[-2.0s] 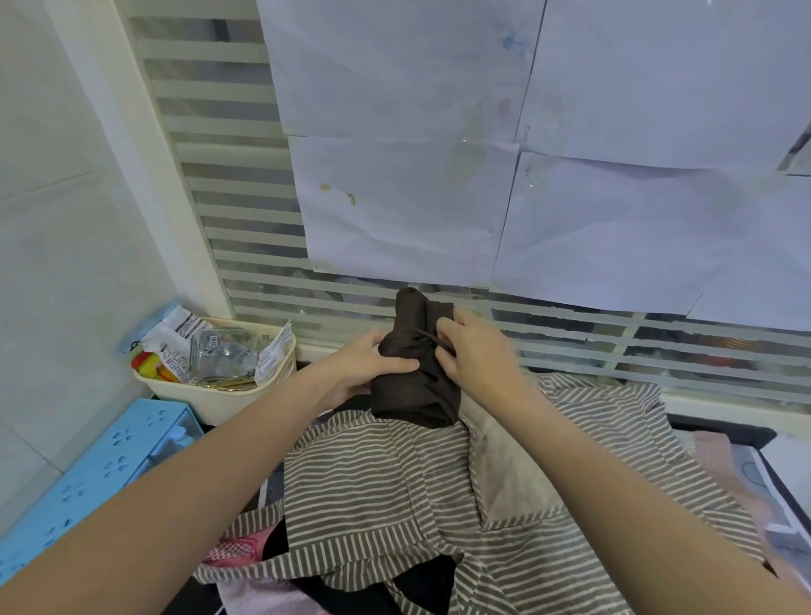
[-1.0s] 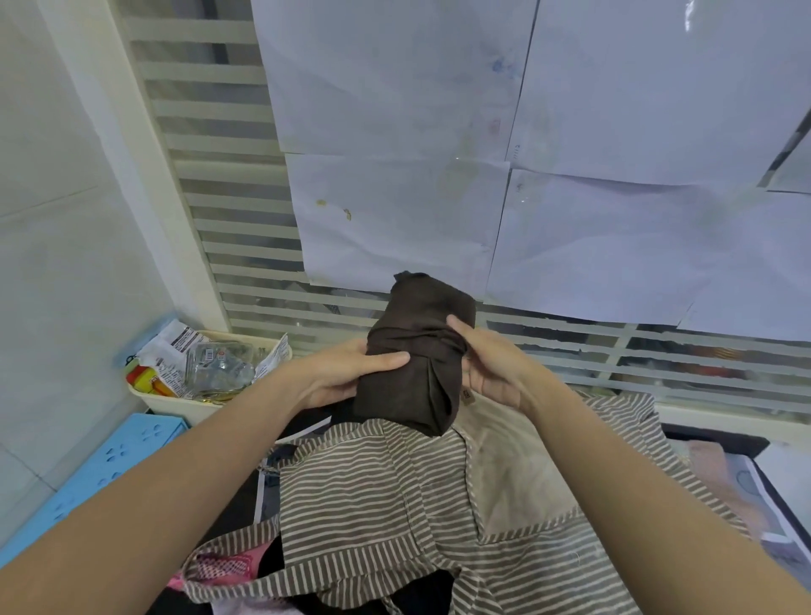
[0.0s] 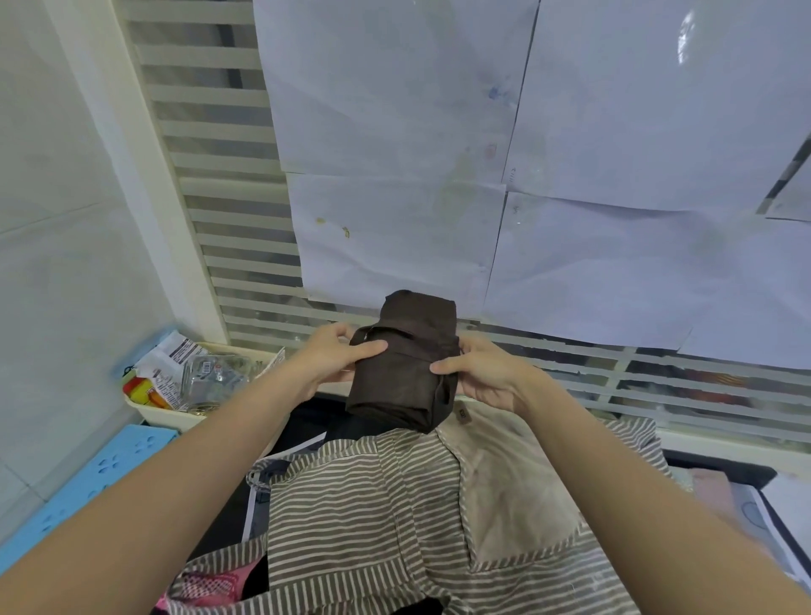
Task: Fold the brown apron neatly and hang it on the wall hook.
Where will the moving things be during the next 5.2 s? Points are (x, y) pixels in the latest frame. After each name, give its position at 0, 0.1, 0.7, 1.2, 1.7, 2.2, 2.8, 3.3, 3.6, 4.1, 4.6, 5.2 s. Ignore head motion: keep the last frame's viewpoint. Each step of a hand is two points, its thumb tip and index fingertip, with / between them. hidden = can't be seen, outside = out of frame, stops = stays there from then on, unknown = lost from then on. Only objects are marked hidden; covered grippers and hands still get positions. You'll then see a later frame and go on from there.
dark brown apron: (407, 360) (414, 356) (426, 305) (393, 345) (372, 338) (283, 261) (76, 203) (89, 180) (50, 156) (14, 151) outside outside
left hand: (385, 339)/(373, 340) (385, 332)/(381, 332) (367, 287)/(397, 330) (376, 326)/(382, 306) (347, 317)/(361, 295) (245, 243)/(258, 231) (62, 174)/(90, 178) (106, 191)/(105, 179) (77, 176)/(81, 164) (16, 160)/(30, 149) outside/(4, 129) outside
right hand: (427, 370)/(410, 345) (435, 368)/(420, 342) (461, 329)/(437, 293) (428, 291)/(407, 279) (373, 287)/(359, 281) (316, 219)/(287, 196) (100, 246)/(106, 131) (123, 209)/(124, 102) (102, 211)/(77, 89) (149, 195)/(37, 79) (86, 91)/(134, 140) (137, 124)/(177, 177)

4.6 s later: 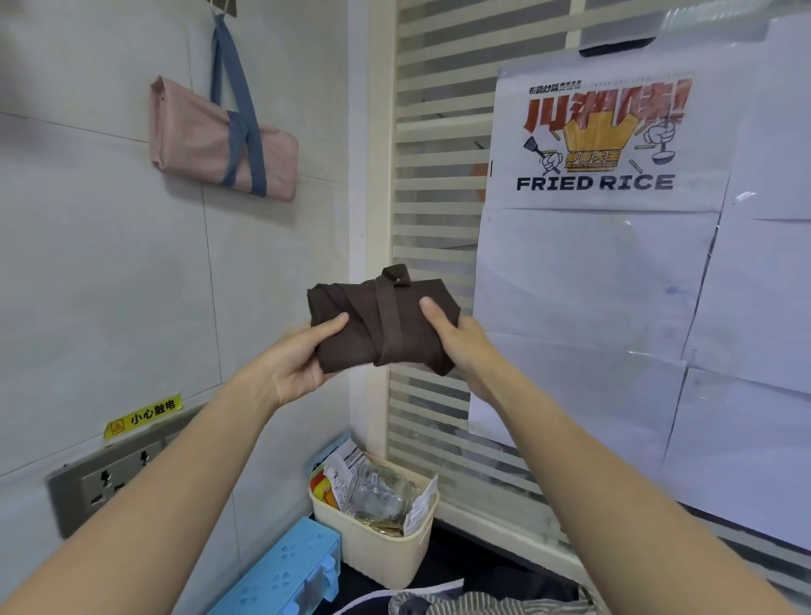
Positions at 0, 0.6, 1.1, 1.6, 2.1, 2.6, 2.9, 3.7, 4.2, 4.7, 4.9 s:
dark brown apron: (384, 322) (363, 314) (329, 321) (242, 212) (233, 71) (224, 69) (225, 96) (229, 117) (238, 112) hidden hidden
beige striped apron: (488, 606) (488, 606) (488, 606) (488, 606) (488, 606) (488, 606) (488, 606) (488, 606) (488, 606) (488, 606) outside
left hand: (349, 315)/(360, 312) (351, 328)/(334, 301) (313, 306)/(309, 284) (242, 197)/(243, 174) (194, 18)/outside (187, 16)/outside (201, 47)/(172, 16) (179, 62)/(166, 33) (323, 242)/(341, 235) (565, 608)/(572, 591) outside
right hand: (417, 299)/(416, 318) (428, 312)/(431, 340) (373, 312)/(403, 311) (297, 147)/(294, 149) (261, 36)/(251, 7) (206, 1)/(204, 5) (218, 21)/(215, 4) (275, 135)/(285, 139) (344, 257)/(340, 266) outside outside

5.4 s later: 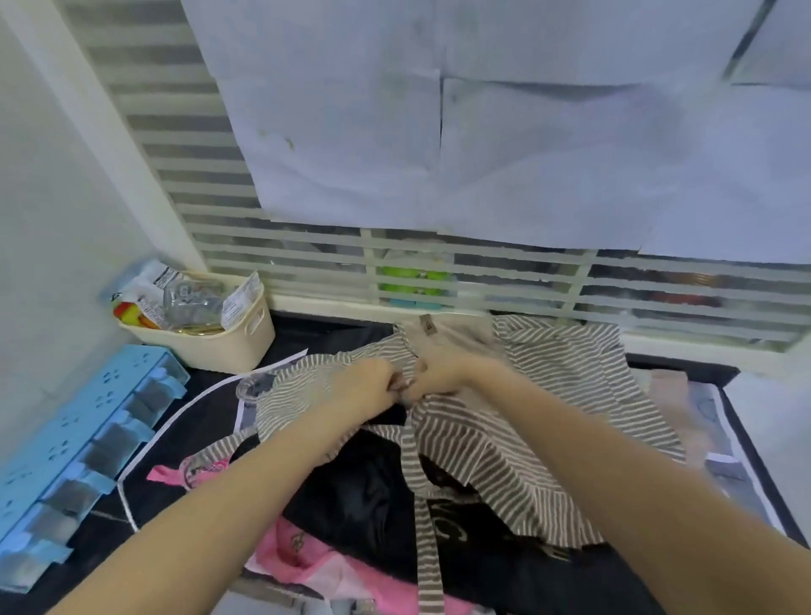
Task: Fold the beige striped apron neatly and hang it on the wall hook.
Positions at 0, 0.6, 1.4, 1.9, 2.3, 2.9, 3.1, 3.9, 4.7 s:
beige striped apron: (520, 418) (489, 276) (472, 363) (477, 466) (497, 470) (502, 439) (508, 448) (498, 437) (509, 432)
left hand: (395, 389)/(393, 383) (270, 31)/(296, 19) (298, 249)/(288, 241) (420, 411)/(430, 396) (428, 397)/(428, 392) (327, 372)/(320, 376) (406, 341)/(407, 324) (426, 389)/(408, 393) (453, 391)/(447, 349)
right hand: (406, 397)/(422, 378) (689, 36)/(683, 41) (456, 92)/(474, 111) (495, 383)/(503, 392) (528, 416)/(534, 411) (602, 310)/(604, 309) (614, 357)/(618, 336) (567, 314)/(567, 315) (571, 336)/(563, 326)

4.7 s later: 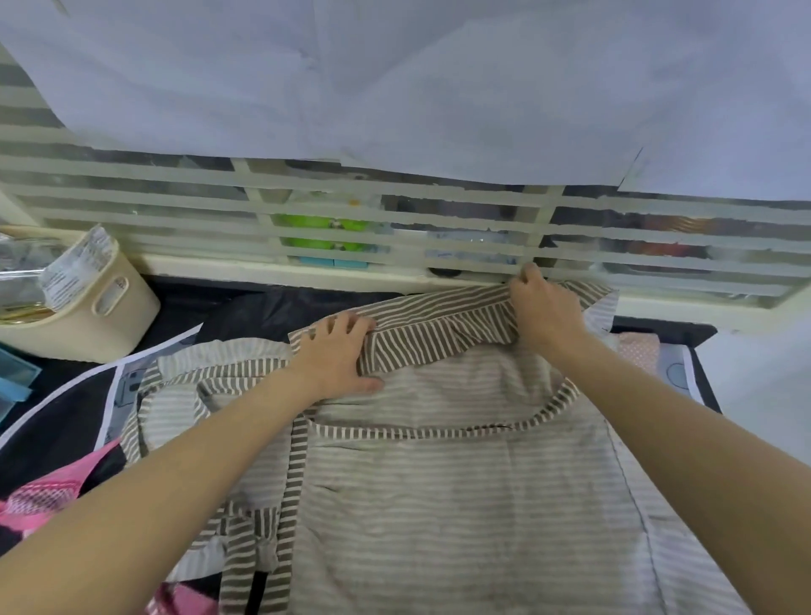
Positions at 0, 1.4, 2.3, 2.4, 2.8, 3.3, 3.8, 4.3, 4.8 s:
beige striped apron: (424, 469) (420, 499) (421, 508) (424, 505) (418, 484) (428, 467) (431, 460) (414, 492) (420, 499)
left hand: (379, 378)/(373, 323) (351, 312)/(354, 320) (343, 480)/(342, 455) (351, 457)/(348, 432) (360, 370)/(356, 369) (348, 368)/(341, 365) (357, 330)/(348, 331) (358, 436)/(369, 411) (348, 446)/(328, 460)
right hand: (528, 302)/(518, 288) (501, 288)/(512, 274) (570, 467)/(547, 434) (556, 490)/(561, 467) (541, 364)/(521, 351) (589, 354)/(561, 335) (526, 346)/(512, 326) (391, 448)/(391, 458) (368, 465)/(381, 463)

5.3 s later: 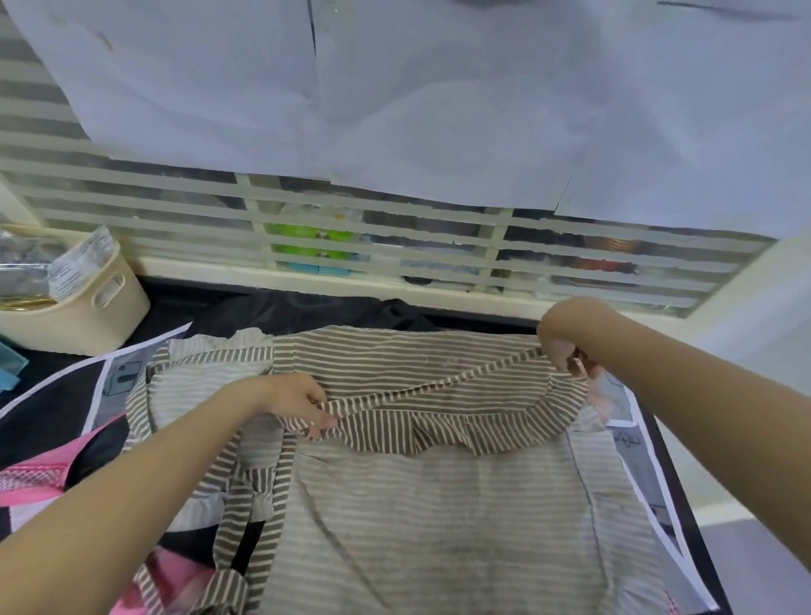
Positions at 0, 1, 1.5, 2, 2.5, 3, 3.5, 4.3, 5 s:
beige striped apron: (399, 463) (393, 509) (389, 525) (391, 456) (395, 431) (383, 431) (380, 441) (389, 431) (384, 438)
left hand: (340, 421)/(321, 436) outside/(352, 584) (326, 556)/(319, 565) (290, 454)/(298, 452) (320, 430)/(294, 435) (338, 491)/(347, 465) (314, 430)/(291, 455) (300, 443)/(327, 411) (284, 460)/(279, 457)
right hand: (565, 354)/(573, 366) (395, 610)/(397, 541) outside/(352, 536) (522, 459)/(525, 463) (496, 423)/(505, 427) (361, 451)/(371, 443) (469, 444)/(476, 463) (515, 514)/(504, 489) (521, 551)/(528, 538)

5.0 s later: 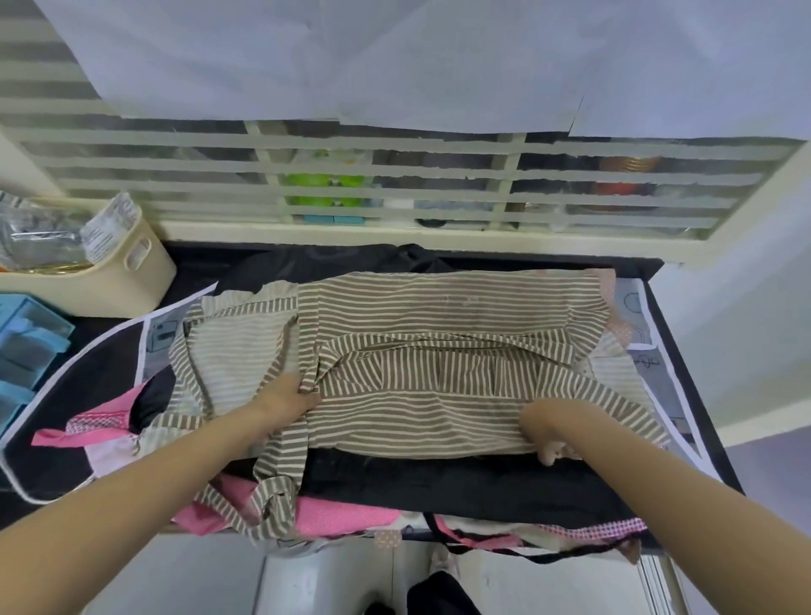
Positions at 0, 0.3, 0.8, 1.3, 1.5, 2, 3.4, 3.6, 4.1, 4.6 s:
beige striped apron: (412, 370) (410, 369) (411, 366) (417, 368) (415, 369) (419, 359) (430, 379) (428, 379) (358, 387) (355, 379)
left hand: (320, 395)/(315, 394) (324, 389)/(317, 387) (324, 369)/(309, 338) (414, 338)/(415, 333) (379, 293)/(387, 259) (348, 272)/(338, 259) (190, 362)/(193, 343) (108, 349)/(108, 338) (108, 352)/(110, 335) (165, 445)/(166, 424)
right hand: (547, 461)/(553, 450) (479, 393)/(485, 354) (509, 343)/(510, 344) (536, 326)/(534, 322) (503, 293)/(491, 263) (543, 279)/(528, 274) (359, 412)/(349, 398) (369, 417)/(353, 400) (211, 319)/(202, 313) (190, 359)/(177, 355)

